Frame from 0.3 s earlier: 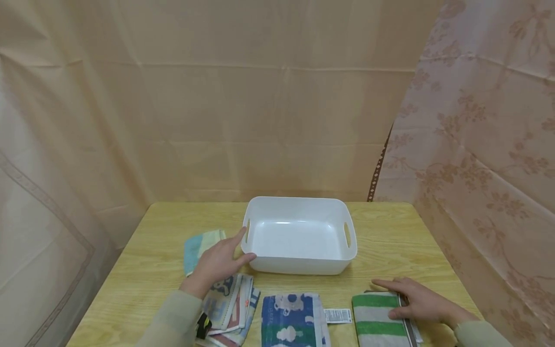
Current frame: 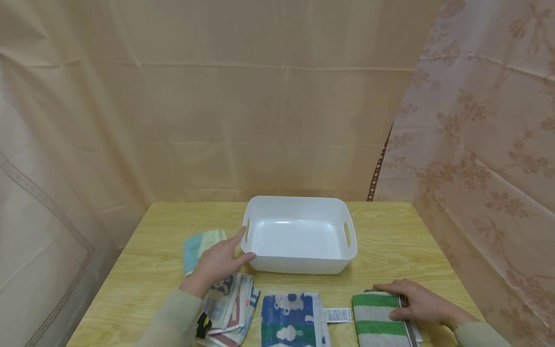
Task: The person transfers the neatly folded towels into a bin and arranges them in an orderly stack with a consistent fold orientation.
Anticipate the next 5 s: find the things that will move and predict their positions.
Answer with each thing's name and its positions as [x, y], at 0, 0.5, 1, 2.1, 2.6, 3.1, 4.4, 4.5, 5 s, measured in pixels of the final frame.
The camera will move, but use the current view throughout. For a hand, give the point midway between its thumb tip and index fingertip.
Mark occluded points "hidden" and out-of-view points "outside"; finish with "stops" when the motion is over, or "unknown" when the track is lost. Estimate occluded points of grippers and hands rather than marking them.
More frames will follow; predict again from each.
green, white and brown striped towel: [383, 322] [383, 322] [383, 320] [381, 312] [377, 302] [371, 294] [350, 279] [348, 278] [344, 275]
right hand: [380, 299] [380, 304] [382, 306] [381, 292] [379, 280] [374, 274] [355, 259] [354, 259] [350, 255]

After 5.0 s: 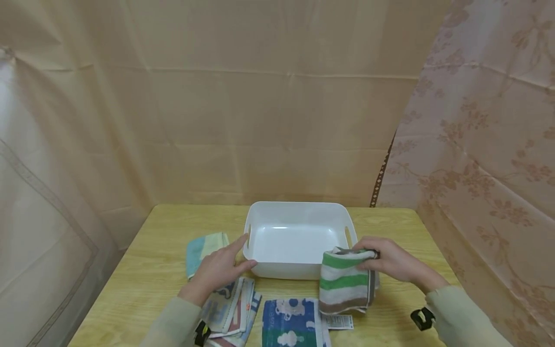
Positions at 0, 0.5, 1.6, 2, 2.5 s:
green, white and brown striped towel: [348, 281] [344, 278] [335, 268] [330, 266] [325, 265]
left hand: [253, 247] [257, 243] [290, 250] [299, 250] [306, 252]
right hand: [354, 262] [350, 258] [344, 248] [339, 246] [335, 245]

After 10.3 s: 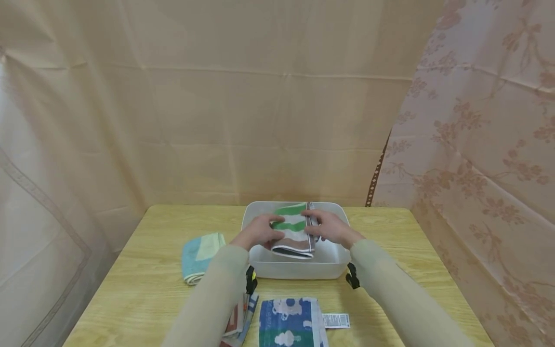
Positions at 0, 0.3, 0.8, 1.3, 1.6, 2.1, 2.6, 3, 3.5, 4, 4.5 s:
green, white and brown striped towel: [292, 229] [293, 231] [293, 234] [294, 237] [293, 239] [290, 241] stops
left hand: [286, 227] [285, 230] [287, 235] [287, 237] [286, 240] [289, 244] [289, 243] [286, 241] [284, 234] [272, 227] [256, 224]
right hand: [304, 220] [303, 222] [304, 227] [304, 231] [304, 233] [303, 237] [305, 239] [308, 242] stops

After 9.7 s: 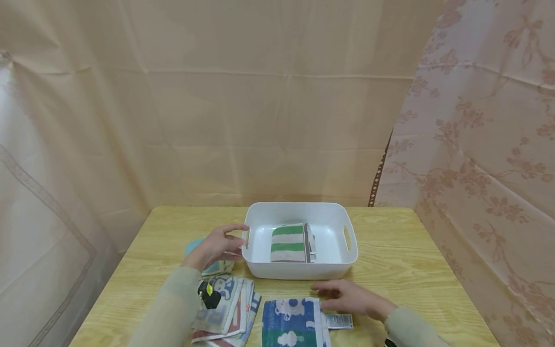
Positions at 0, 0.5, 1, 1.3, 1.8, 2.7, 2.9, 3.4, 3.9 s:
right hand: [317, 296] [312, 297] [307, 301] [306, 303] [306, 306] [308, 310] stops

